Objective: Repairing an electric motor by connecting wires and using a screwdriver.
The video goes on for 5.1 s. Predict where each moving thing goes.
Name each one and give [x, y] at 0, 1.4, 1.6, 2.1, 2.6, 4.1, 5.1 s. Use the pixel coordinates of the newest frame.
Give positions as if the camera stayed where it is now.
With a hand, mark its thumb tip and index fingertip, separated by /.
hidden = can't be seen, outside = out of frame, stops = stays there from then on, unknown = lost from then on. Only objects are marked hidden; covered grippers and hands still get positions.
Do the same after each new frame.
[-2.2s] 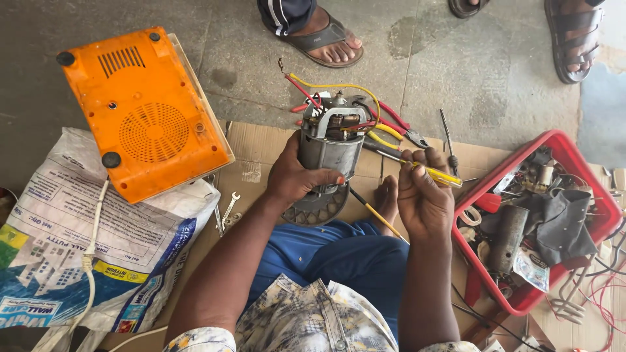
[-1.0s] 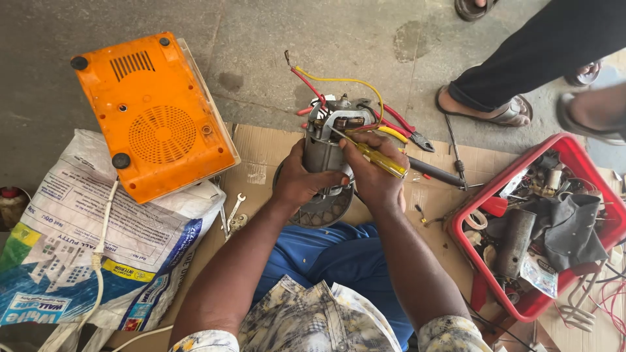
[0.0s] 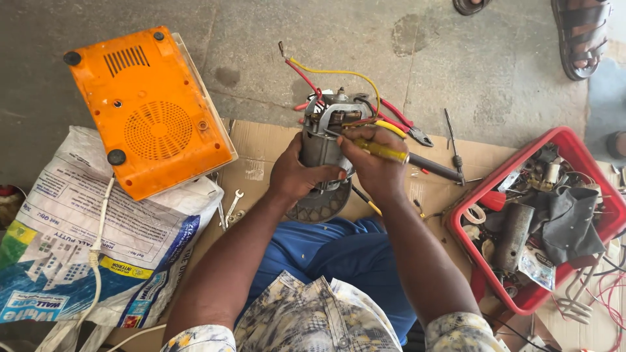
electric motor with red and yellow wires: [329, 137] [331, 138] [328, 139] [327, 138] [326, 137] [333, 129] [346, 131]
small yellow-handled screwdriver: [377, 149] [405, 148] [398, 170] [380, 174] [381, 167] [381, 169] [470, 208]
left hand: [344, 174]/[321, 137] [341, 173]/[319, 136] [341, 174]/[319, 137] [339, 174]/[319, 136] [339, 173]/[319, 135] [343, 166]/[321, 131] [353, 168]/[327, 126]
right hand: [342, 139]/[348, 134] [369, 137]/[380, 130] [362, 161]/[376, 157] [349, 161]/[361, 158] [347, 156]/[360, 153] [353, 155]/[363, 150] [447, 198]/[454, 193]

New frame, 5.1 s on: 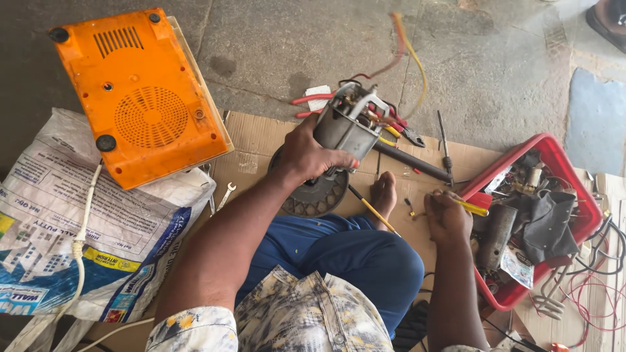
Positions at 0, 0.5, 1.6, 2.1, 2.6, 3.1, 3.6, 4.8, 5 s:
electric motor with red and yellow wires: [349, 125] [348, 136] [315, 153] [291, 141] stops
small yellow-handled screwdriver: [466, 205] [427, 236] [395, 209] [395, 209] [395, 209] [395, 209] [395, 209] hidden hidden
long green-handled screwdriver: [360, 198] [360, 198] [486, 135] [519, 130] [575, 120] [479, 104] [441, 114] [431, 91] [430, 84]
left hand: [354, 163]/[328, 120] [346, 179]/[331, 121] [287, 188]/[274, 143] [318, 130]/[317, 103] [416, 172]/[434, 150] [365, 165]/[381, 151] [360, 160]/[377, 151] [369, 155]/[366, 141] [368, 149]/[365, 137]
right hand: [440, 195]/[446, 190] [412, 248]/[415, 246] [504, 225]/[494, 219] unknown

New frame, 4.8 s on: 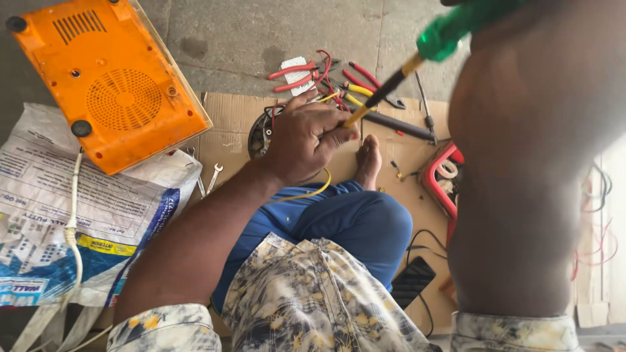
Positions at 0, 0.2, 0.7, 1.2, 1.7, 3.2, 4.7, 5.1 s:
electric motor with red and yellow wires: [275, 125] [275, 125] [275, 125] [275, 125] [275, 125] [283, 144] hidden hidden
long green-handled screwdriver: [411, 66] [410, 59] [395, 65] [373, 49] [380, 61] [377, 102] [304, 67] [301, 60]
left hand: [357, 139]/[352, 125] [355, 133]/[351, 122] [351, 135]/[343, 125] [351, 134]/[341, 122] [353, 146]/[342, 126] [345, 142]/[349, 141] [330, 123]/[320, 118] [302, 130]/[291, 132]
right hand: [601, 70]/[595, 44] [610, 60]/[583, 49] [539, 13]/[478, 40] outside outside outside [320, 93]/[339, 61] [340, 102]/[357, 57]

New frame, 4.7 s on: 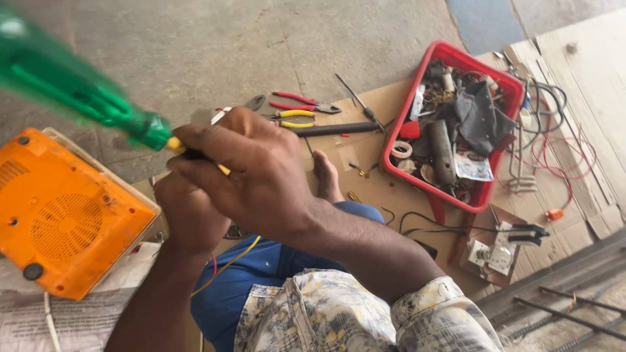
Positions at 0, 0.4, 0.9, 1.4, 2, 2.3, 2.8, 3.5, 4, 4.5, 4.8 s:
electric motor with red and yellow wires: hidden hidden hidden hidden [234, 185] [234, 185] [234, 185] [234, 185] [234, 185] [215, 197] [222, 195]
long green-handled screwdriver: [168, 143] [165, 136] [162, 140] [170, 132] [221, 105] [212, 128] [238, 104] [224, 157] [215, 163] [8, 303] [65, 290]
left hand: [235, 171]/[225, 169] [217, 184]/[210, 190] [223, 195]/[216, 201] [240, 180]/[241, 177] [250, 177]/[251, 164] [255, 172]/[239, 152] [264, 177]/[247, 160] [229, 211]/[234, 189] [222, 213]/[221, 190] [250, 222]/[166, 186] [253, 221]/[193, 182]
right hand: [181, 169]/[182, 135] [206, 169]/[196, 126] [220, 171]/[207, 122] [223, 164]/[214, 129] [229, 165]/[220, 122] [224, 176]/[219, 134] [243, 167]/[232, 136] [175, 156]/outside [179, 176]/[210, 9] outside [34, 173]/[38, 178]

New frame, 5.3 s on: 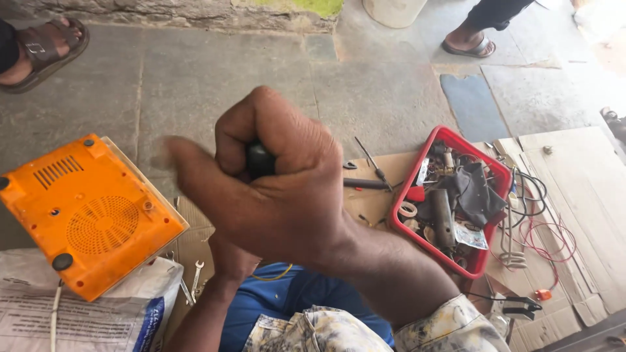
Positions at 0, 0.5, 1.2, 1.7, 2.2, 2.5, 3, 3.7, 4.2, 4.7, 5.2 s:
electric motor with red and yellow wires: hidden hidden hidden hidden hidden [263, 207] [267, 210] [270, 211] [242, 219] [240, 221] [245, 216]
long green-handled screwdriver: [258, 158] [238, 147] [223, 192] [218, 207] [244, 194] [239, 185] [240, 186] [248, 164] [258, 176] [250, 184] [277, 189]
left hand: [272, 230]/[254, 208] [272, 237]/[246, 207] [262, 246]/[245, 221] [268, 233]/[252, 205] [272, 240]/[254, 222] [271, 238]/[255, 221] [270, 238]/[250, 210] [243, 245]/[234, 243] [255, 247]/[246, 240] [264, 241]/[254, 239] [260, 239]/[253, 239]
right hand: [179, 158]/[231, 164] [228, 161]/[211, 155] [209, 163]/[192, 136] [239, 231]/[227, 194] [249, 227]/[245, 201] [239, 230]/[240, 194] [237, 223]/[245, 189] [251, 211]/[242, 174] [244, 213]/[246, 178] [248, 222]/[241, 193] [251, 221]/[255, 194]

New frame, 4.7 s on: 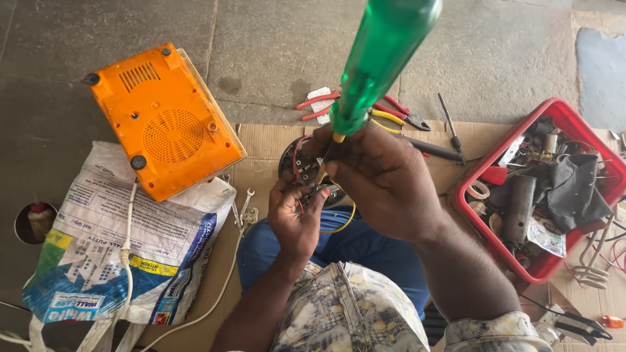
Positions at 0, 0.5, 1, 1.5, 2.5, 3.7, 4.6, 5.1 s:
electric motor with red and yellow wires: [311, 168] [315, 164] [311, 164] [314, 166] [321, 164] [321, 164] [347, 167] [338, 160]
long green-handled screwdriver: [340, 132] [367, 143] [350, 140] [362, 128] [377, 272] stops
left hand: [326, 193]/[316, 188] [322, 189]/[314, 187] [322, 189]/[316, 190] [323, 190]/[316, 190] [278, 188]/[276, 180] [378, 227]/[377, 211] [331, 176]/[351, 136] [329, 159]/[350, 146]
right hand: [327, 174]/[325, 140] [327, 172]/[338, 144] [331, 177]/[336, 127] [348, 167]/[345, 134] [350, 183]/[356, 174] [379, 209]/[368, 210] [443, 221]/[440, 218] [446, 211]/[454, 208]

